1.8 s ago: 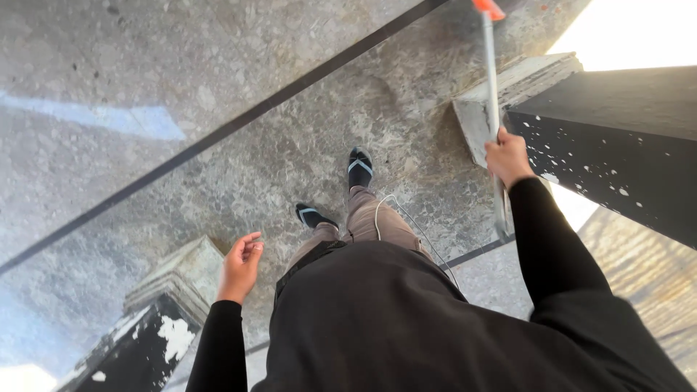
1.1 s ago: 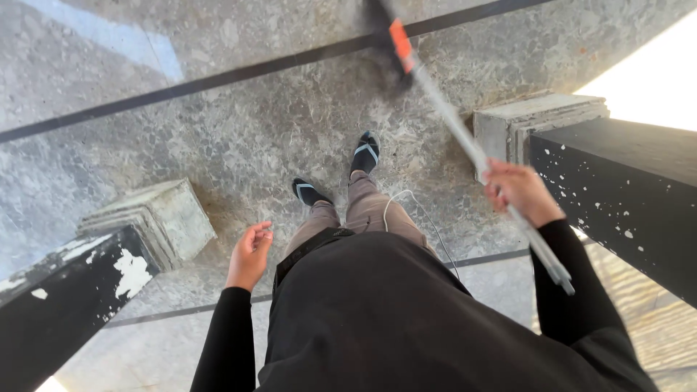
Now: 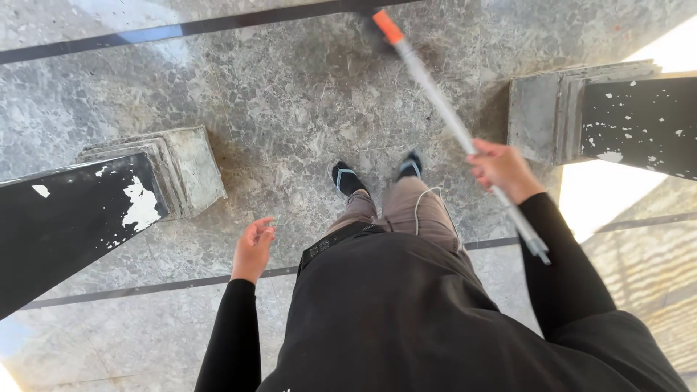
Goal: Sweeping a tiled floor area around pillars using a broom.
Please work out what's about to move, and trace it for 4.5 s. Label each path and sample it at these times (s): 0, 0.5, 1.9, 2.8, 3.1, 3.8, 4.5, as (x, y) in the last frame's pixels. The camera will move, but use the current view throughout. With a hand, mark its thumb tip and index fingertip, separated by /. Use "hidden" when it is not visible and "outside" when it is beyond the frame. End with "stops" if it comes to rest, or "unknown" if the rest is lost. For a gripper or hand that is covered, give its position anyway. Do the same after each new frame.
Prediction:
broom with grey handle and orange-black head: (442, 106) (499, 106) (490, 198) (460, 255) (515, 186) (555, 238) (582, 284)
left hand: (270, 231)/(271, 221) (314, 242)/(310, 226) (379, 278)/(377, 261) (323, 310)/(326, 296) (335, 317)/(336, 302) (445, 302)/(446, 289) (456, 309)/(455, 297)
right hand: (469, 160)/(468, 144) (492, 149)/(492, 148) (534, 232)/(521, 212) (488, 296)/(484, 273) (515, 222)/(514, 212) (566, 280)/(563, 263) (592, 328)/(587, 310)

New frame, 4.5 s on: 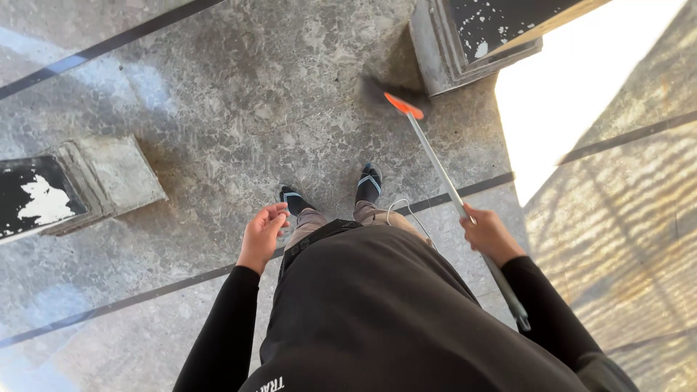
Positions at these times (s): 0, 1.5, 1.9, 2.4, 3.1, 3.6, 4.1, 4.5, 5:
broom with grey handle and orange-black head: (442, 174) (435, 207) (516, 211) (471, 180) (483, 198) (340, 254) (336, 240) (271, 262) (384, 156)
left hand: (281, 216)/(286, 207) (222, 204)/(230, 194) (270, 200)/(277, 189) (317, 202)/(323, 190) (269, 242)/(277, 231) (194, 299)/(202, 288) (185, 310)/(192, 299) (187, 308)/(195, 297) (207, 304)/(212, 293)
right hand: (459, 219)/(460, 204) (446, 248)/(443, 240) (515, 247)/(511, 241) (471, 210)/(470, 209) (470, 230)/(468, 234) (362, 289)/(365, 272) (335, 268)/(338, 263) (308, 290)/(307, 277) (386, 201)/(391, 187)

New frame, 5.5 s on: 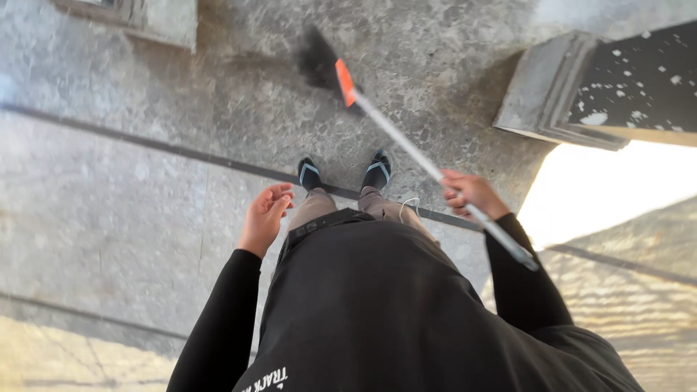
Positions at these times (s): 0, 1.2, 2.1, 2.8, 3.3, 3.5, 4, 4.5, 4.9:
broom with grey handle and orange-black head: (405, 144) (375, 118) (274, 133) (311, 171) (485, 91) (521, 84) (540, 168) (516, 156) (495, 257)
left hand: (285, 197)/(290, 188) (209, 227)/(214, 214) (165, 251)/(170, 239) (175, 205)/(182, 194) (260, 188)/(266, 176) (291, 188)/(296, 179) (339, 163)/(344, 155) (335, 176)/(339, 168) (322, 208)/(328, 200)
right hand: (445, 182)/(435, 173) (392, 166)/(396, 145) (303, 173)/(306, 153) (340, 205)/(341, 192) (481, 128)/(491, 117) (511, 129)/(510, 127) (544, 207)/(547, 195) (509, 203)/(510, 201) (498, 299)/(498, 286)

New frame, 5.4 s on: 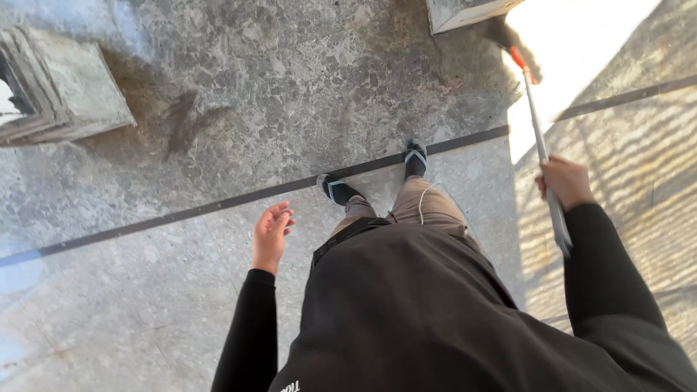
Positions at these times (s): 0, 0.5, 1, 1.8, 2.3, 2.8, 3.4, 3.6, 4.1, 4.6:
broom with grey handle and orange-black head: (539, 133) (461, 132) (552, 122) (461, 129) (431, 134) (479, 129) (424, 154) (417, 155) (378, 158) (212, 206)
left hand: (285, 215)/(288, 206) (365, 213)/(365, 205) (370, 220)/(369, 209) (315, 243)/(315, 231) (308, 262)/(307, 250) (311, 240)/(311, 228) (310, 239)/(310, 227) (307, 237)/(306, 225) (274, 272)/(276, 261) (223, 303)/(196, 281)
right hand: (540, 163)/(537, 163) (480, 161)/(478, 155) (565, 162)/(561, 148) (501, 156)/(490, 140) (446, 160)/(441, 151) (516, 171)/(509, 151) (461, 185)/(451, 169) (467, 179)/(456, 163) (398, 178)/(397, 176) (247, 205)/(250, 208)

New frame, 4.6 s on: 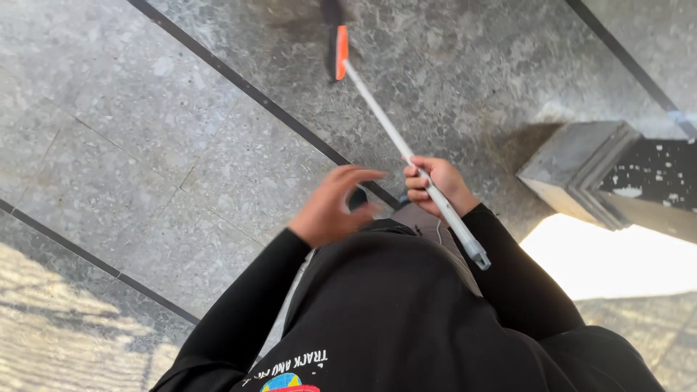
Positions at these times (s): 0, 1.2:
broom with grey handle and orange-black head: (389, 128) (424, 32)
left hand: (377, 211)/(380, 175) outside/(376, 13)
right hand: (416, 158)/(408, 161) (390, 55)/(393, 52)

